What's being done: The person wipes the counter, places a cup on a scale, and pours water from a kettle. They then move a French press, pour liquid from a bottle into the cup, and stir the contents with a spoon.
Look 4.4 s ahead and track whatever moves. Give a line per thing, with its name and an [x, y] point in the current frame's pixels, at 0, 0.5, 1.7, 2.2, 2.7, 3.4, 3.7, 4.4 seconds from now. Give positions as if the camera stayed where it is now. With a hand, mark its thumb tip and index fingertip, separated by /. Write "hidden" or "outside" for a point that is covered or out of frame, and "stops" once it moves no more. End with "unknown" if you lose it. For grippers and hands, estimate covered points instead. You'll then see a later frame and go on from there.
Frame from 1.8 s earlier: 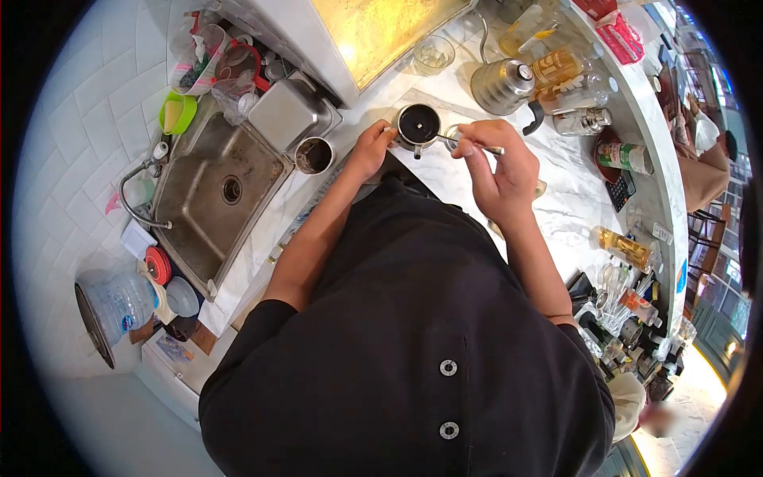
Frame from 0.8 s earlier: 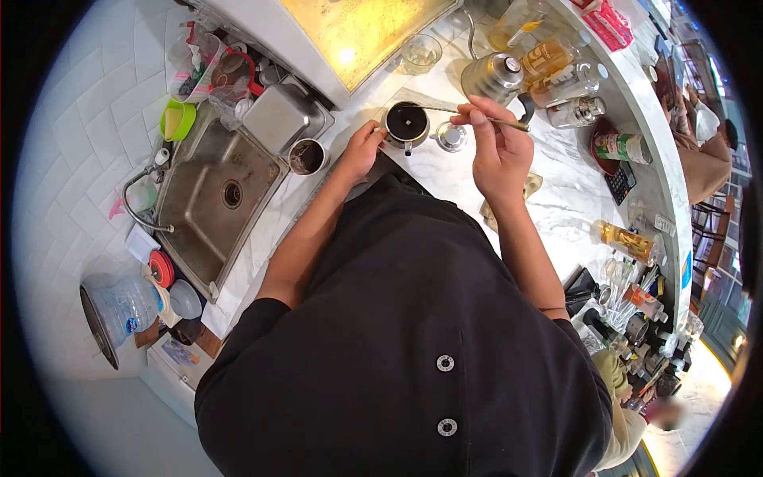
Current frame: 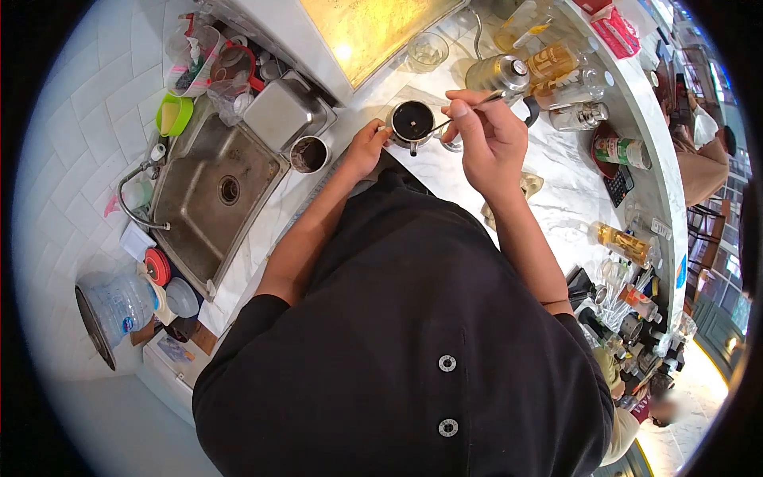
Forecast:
long metal bar spoon: [463, 113] [477, 91] [459, 117] [469, 124] [474, 107] [479, 113] [459, 115] [453, 115]
right hand: [450, 108]/[447, 101] [483, 89]/[477, 82] [453, 110]/[450, 100] [465, 122]/[464, 111] [480, 105]/[478, 97] [488, 107]/[488, 95] [457, 106]/[456, 93] [454, 106]/[451, 97]

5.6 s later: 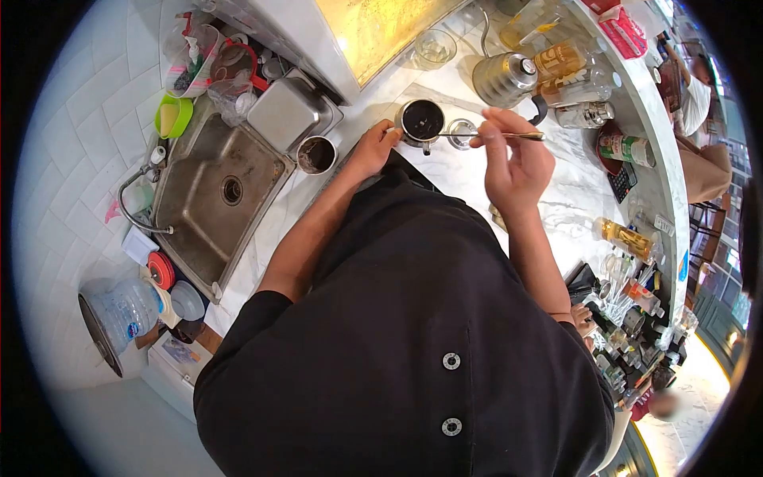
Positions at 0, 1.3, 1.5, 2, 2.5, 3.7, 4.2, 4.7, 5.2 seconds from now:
long metal bar spoon: [484, 136] [488, 142] [475, 123] [482, 138] [486, 134] [479, 107] [466, 114] [501, 119] [468, 115]
right hand: [482, 126]/[486, 111] [485, 131]/[494, 114] [473, 115]/[479, 99] [479, 129]/[482, 112] [484, 126]/[481, 116] [489, 104]/[488, 88] [462, 111]/[463, 93] [520, 115]/[523, 113] [468, 113]/[472, 106]

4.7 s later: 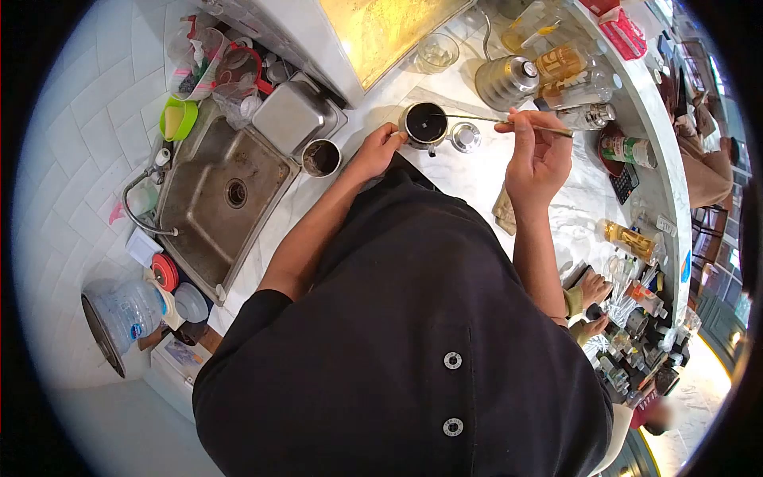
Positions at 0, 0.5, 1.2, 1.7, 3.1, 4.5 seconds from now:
long metal bar spoon: [503, 122] [472, 118] [480, 121] [493, 135] [495, 116] [504, 122]
left hand: [402, 135]/[403, 141] [402, 135]/[402, 142] [402, 134]/[402, 141] [403, 134]/[401, 142] [403, 135]/[401, 136] [411, 143]/[416, 157]
right hand: [522, 118]/[525, 115] [471, 116]/[475, 108] [478, 115]/[481, 107] [494, 130]/[498, 123] [502, 113]/[502, 100] [509, 115]/[500, 105]

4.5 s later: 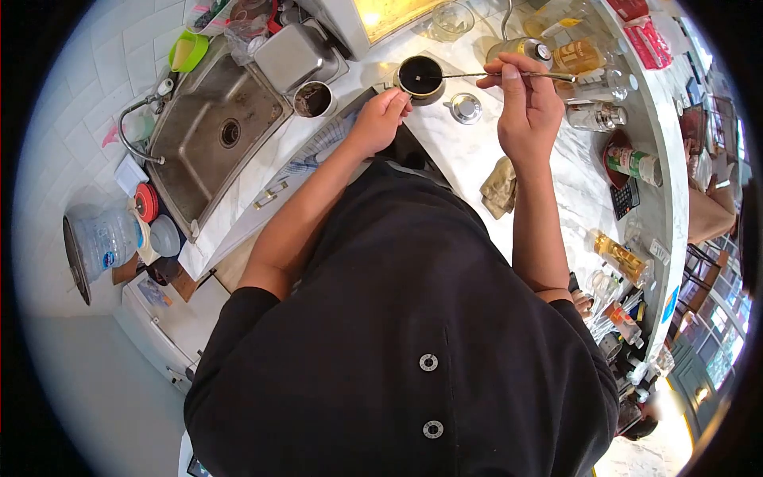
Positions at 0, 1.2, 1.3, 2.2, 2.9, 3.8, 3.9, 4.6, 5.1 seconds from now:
long metal bar spoon: [498, 74] [498, 84] [498, 84] [495, 86] [488, 87] [481, 95] [473, 94] [481, 89] [476, 87]
left hand: [405, 95]/[408, 111] [398, 82]/[397, 101] stops
right hand: [505, 67]/[497, 58] [517, 77]/[508, 67] [515, 78]/[506, 68] [513, 82]/[505, 71] [476, 81]/[471, 72] [465, 91]/[461, 81] [460, 91]/[456, 82] [472, 87]/[466, 78] [468, 86]/[462, 78]

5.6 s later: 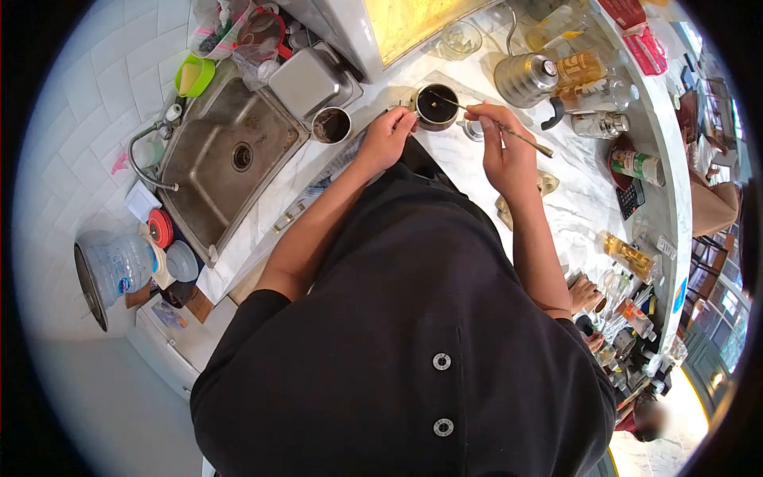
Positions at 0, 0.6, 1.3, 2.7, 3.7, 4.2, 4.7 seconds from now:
long metal bar spoon: [491, 122] [494, 120] [493, 114] [519, 108] [442, 105] [290, 207] [194, 267]
white paper cup of coffee grounds: [331, 125] [331, 125] [331, 125] [331, 125] [340, 148] [247, 200] [190, 239]
left hand: [411, 116]/[413, 126] [413, 116]/[416, 126] [412, 116]/[415, 126] [331, 166]/[324, 153] [364, 150]/[322, 137] [292, 186]/[217, 186] [228, 220]/[165, 228]
right hand: [484, 118]/[478, 110] [485, 117]/[479, 109] [483, 110]/[480, 102] [537, 108]/[532, 96] [476, 91]/[460, 83] [339, 222]/[309, 188] [209, 282]/[187, 266]

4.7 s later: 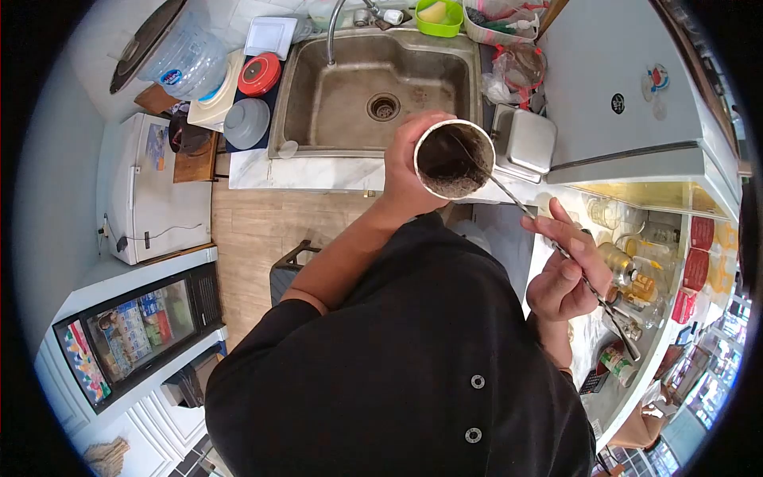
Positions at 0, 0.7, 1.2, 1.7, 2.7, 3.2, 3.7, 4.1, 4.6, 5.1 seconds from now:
long metal bar spoon: [539, 227] [496, 195] [496, 192] [502, 195] [506, 197] [525, 185] [568, 207] [600, 238] [624, 277] [629, 297]
white paper cup of coffee grounds: [453, 160] [416, 138] [413, 139] [419, 142] [425, 157] [428, 152] [448, 164] [445, 173] [453, 172] [490, 187]
left hand: [475, 185]/[441, 117] [444, 156]/[399, 97] [443, 158]/[401, 99] [443, 172]/[403, 101] [445, 186]/[418, 123] [442, 180]/[424, 131] [452, 188]/[447, 145] [451, 192]/[442, 158] [465, 195]/[447, 158] [492, 218]/[480, 186]
right hand: [574, 267]/[569, 233] [538, 237]/[526, 194] [536, 222]/[526, 191] [533, 215]/[521, 186] [535, 209]/[532, 187] [563, 193]/[556, 174] [611, 230]/[606, 211] [636, 264]/[633, 246] [648, 305]/[648, 289] [644, 316]/[645, 306]

